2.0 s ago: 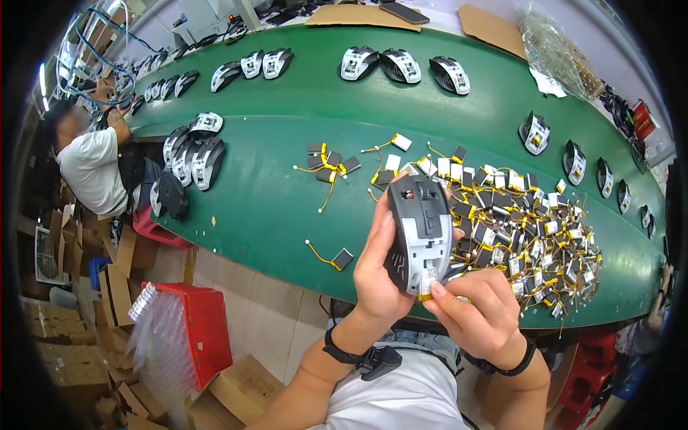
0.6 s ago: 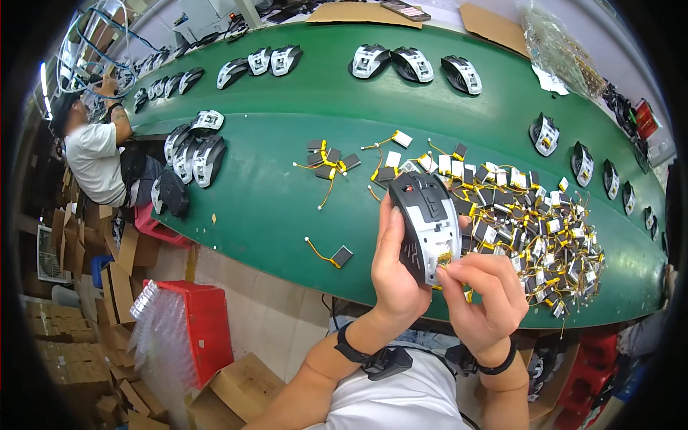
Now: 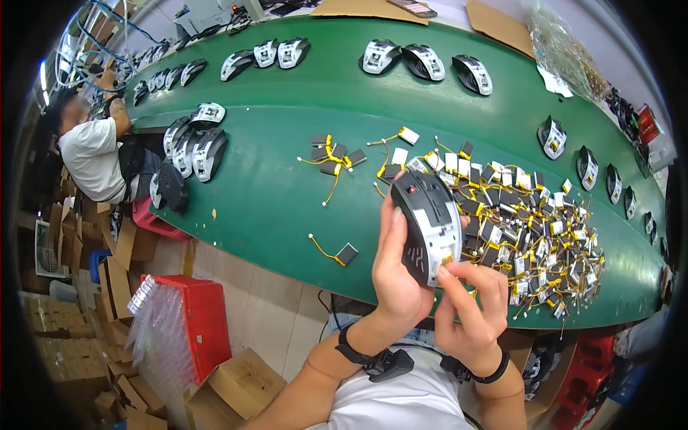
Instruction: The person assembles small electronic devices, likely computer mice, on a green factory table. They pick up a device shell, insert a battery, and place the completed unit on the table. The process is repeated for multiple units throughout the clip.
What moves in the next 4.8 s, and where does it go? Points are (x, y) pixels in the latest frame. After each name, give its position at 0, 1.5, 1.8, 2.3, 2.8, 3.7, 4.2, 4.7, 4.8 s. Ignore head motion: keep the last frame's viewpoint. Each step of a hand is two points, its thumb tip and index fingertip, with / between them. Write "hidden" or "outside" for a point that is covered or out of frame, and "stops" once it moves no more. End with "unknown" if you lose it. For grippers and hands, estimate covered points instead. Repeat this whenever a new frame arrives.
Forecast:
black and silver mouse shell: (428, 227) (536, 133) (547, 144) stops
black and silver mouse shell: (472, 74) (472, 74) (472, 74) (478, 84) (502, 71) (431, 238) (419, 246) stops
small battery with yellow wires: (445, 255) (538, 142) (553, 155) stops
left hand: (390, 211)/(418, 180) (515, 118)/(500, 114) (490, 79)/(461, 57) (501, 86)/(460, 64) (539, 87)/(511, 57) (450, 288)/(442, 216) (456, 307)/(426, 213) (450, 302)/(431, 227) (451, 307)/(433, 234)
right hand: (451, 298)/(445, 268) (491, 250)/(498, 246) (495, 240)/(501, 234) (536, 243)/(537, 235) (548, 243)/(546, 243) (498, 250)/(511, 259) (492, 246)/(502, 255) stops

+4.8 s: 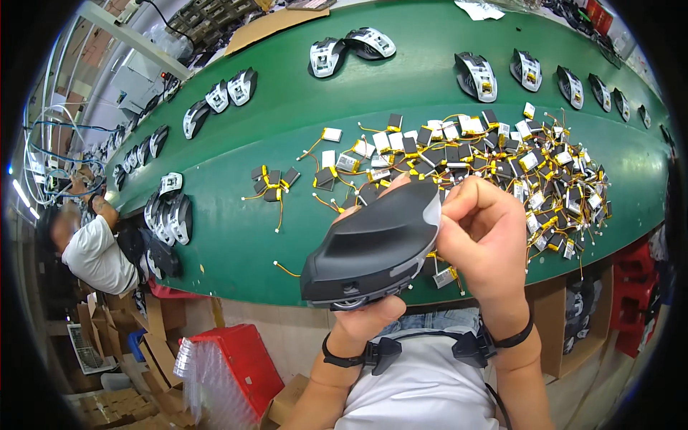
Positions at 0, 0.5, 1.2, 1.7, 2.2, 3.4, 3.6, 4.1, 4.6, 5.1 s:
black and silver mouse shell: (372, 243) (361, 229) (329, 211) (340, 213) (321, 230) (323, 246) (329, 244) (331, 244) (321, 253) (300, 238)
small battery with yellow wires: hidden hidden (450, 246) (417, 229) (452, 239) (367, 271) (373, 267) (371, 269) (371, 273) (352, 239)
left hand: (392, 302)/(361, 228) (366, 283)/(346, 215) (308, 226)/(333, 183) (341, 208)/(375, 190) (327, 213)/(377, 182) (322, 212)/(388, 197) (323, 212)/(390, 195) (327, 209)/(388, 197) (316, 221)/(383, 199) (297, 226)/(360, 189)
right hand: (429, 217)/(446, 218) (429, 223)/(431, 198) (444, 253)/(450, 211) (437, 242)/(443, 192) (439, 259)/(467, 228) (430, 280)/(419, 266) (423, 270)/(416, 260) (439, 280)/(421, 264) (427, 277)/(413, 266) (412, 268)/(398, 243)

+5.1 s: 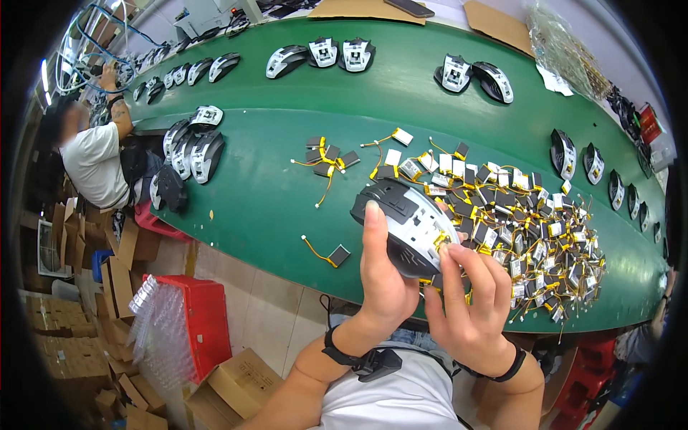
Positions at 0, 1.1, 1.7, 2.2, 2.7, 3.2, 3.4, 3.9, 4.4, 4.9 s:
black and silver mouse shell: (406, 226) (502, 223) (558, 150) (554, 144) stops
black and silver mouse shell: (492, 82) (492, 82) (492, 82) (498, 94) (533, 85) (474, 163) (466, 194) (457, 237) (448, 232) (436, 234)
small battery with yellow wires: (440, 242) (502, 257) (561, 159) (558, 154) stops
left hand: (357, 209)/(425, 198) (428, 185)/(472, 195) (533, 129)/(518, 119) (514, 99)/(485, 73) (548, 103)/(532, 47) (487, 163)/(490, 135) (445, 193)/(479, 158) (426, 189)/(473, 164) (417, 187)/(459, 171) (399, 189)/(445, 180)
right hand: (443, 284)/(446, 258) (487, 291)/(482, 270) (567, 236)/(570, 227) (570, 202)/(573, 201) (599, 209)/(597, 210) (547, 163)/(548, 166) (554, 162)/(556, 166) (499, 292)/(507, 293) (485, 313)/(482, 290) (472, 287)/(468, 285)

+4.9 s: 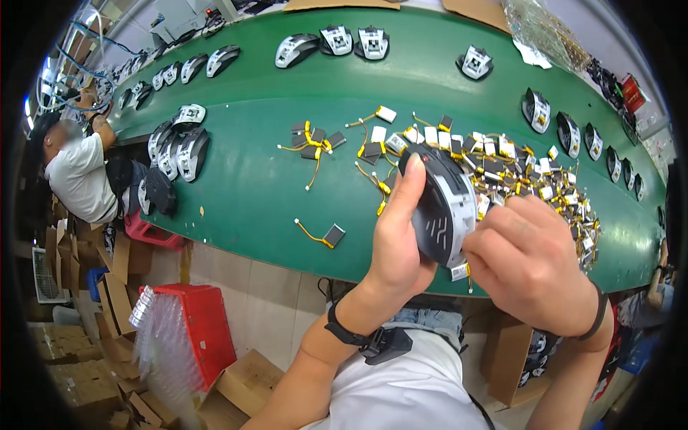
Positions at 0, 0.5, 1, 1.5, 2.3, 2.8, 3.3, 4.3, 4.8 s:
black and silver mouse shell: (439, 204) (438, 204) (451, 212) (447, 203) (435, 232) (423, 212) (422, 215) (417, 210) (420, 196)
small battery with yellow wires: hidden hidden hidden (486, 277) (491, 266) (494, 259) (446, 253) (446, 235) (447, 217)
left hand: (399, 157)/(443, 146) (397, 165)/(437, 147) (427, 172)/(456, 169) (395, 196)/(436, 129) (406, 269)/(420, 153) (373, 188)/(420, 151) (381, 186)/(422, 164) (371, 187)/(411, 157) (371, 175)/(411, 149)
right hand: (484, 252)/(481, 248) (471, 258)/(471, 251) (465, 275)/(468, 267) (469, 277)/(470, 240) (443, 289)/(426, 252) (499, 256)/(503, 237) (437, 262)/(451, 230) (454, 260)/(458, 247) (453, 263)/(452, 228)

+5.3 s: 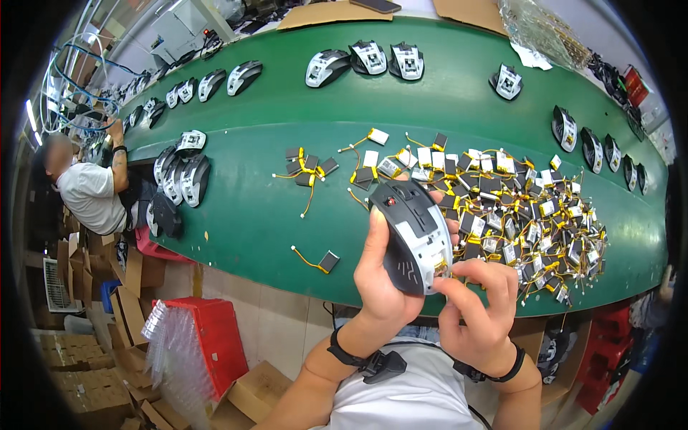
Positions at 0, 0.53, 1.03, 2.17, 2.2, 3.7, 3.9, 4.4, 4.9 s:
black and silver mouse shell: (412, 235) (447, 129) (460, 111) (493, 107) stops
black and silver mouse shell: (505, 82) (505, 82) (505, 82) (489, 160) (473, 192) (402, 246) (392, 241) (365, 248) (361, 278)
small battery with yellow wires: (439, 267) (454, 156) (456, 120) (497, 116) stops
left hand: (369, 209)/(406, 176) (450, 83)/(466, 95) (475, 81)/(467, 67) (484, 161)/(482, 124) (474, 185)/(477, 141) (354, 211)/(409, 197) (347, 213)/(404, 198) (310, 250)/(352, 177) (320, 296)/(341, 193)
right hand: (455, 301)/(442, 276) (541, 241)/(542, 225) (544, 177)/(543, 165) (538, 249)/(531, 240) (530, 255)/(524, 246) (443, 295)/(428, 279) (438, 293)/(420, 284) (430, 300)/(436, 263) (405, 310)/(398, 296)

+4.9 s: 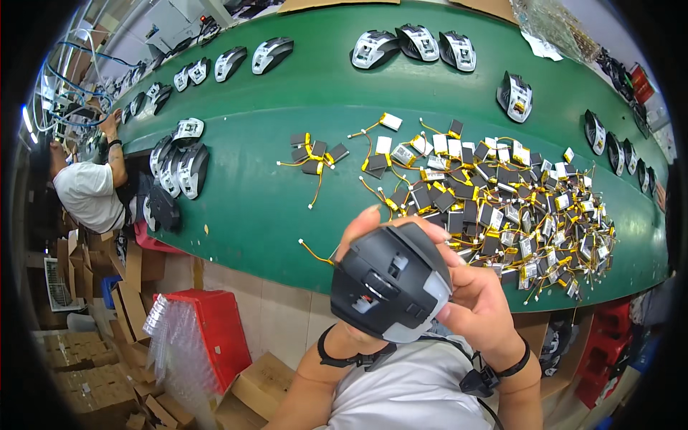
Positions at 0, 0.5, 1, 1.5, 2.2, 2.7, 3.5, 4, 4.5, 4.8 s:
black and silver mouse shell: (391, 282) (377, 253) (404, 239) (406, 233) (410, 237) (392, 231) (400, 225) (415, 227) (470, 218) (581, 97)
small battery with yellow wires: hidden hidden (501, 247) (437, 279) (430, 274) (423, 257) (434, 252) (445, 251) hidden hidden
left hand: (350, 308)/(366, 184) (296, 266)/(362, 179) (342, 223)/(407, 183) (348, 211)/(415, 189) (366, 206)/(424, 192) (334, 220)/(400, 185) (345, 215)/(403, 179) (362, 209)/(422, 183) (432, 232)/(444, 146) (442, 248)/(448, 183)
right hand: (430, 312)/(422, 296) (431, 319)/(413, 292) (499, 266)/(489, 233) (434, 296)/(434, 271) (446, 295)/(451, 282) (426, 278)/(434, 268) (444, 299)/(434, 286) (461, 290)/(449, 262) (460, 277)/(491, 172) (572, 99)/(580, 86)

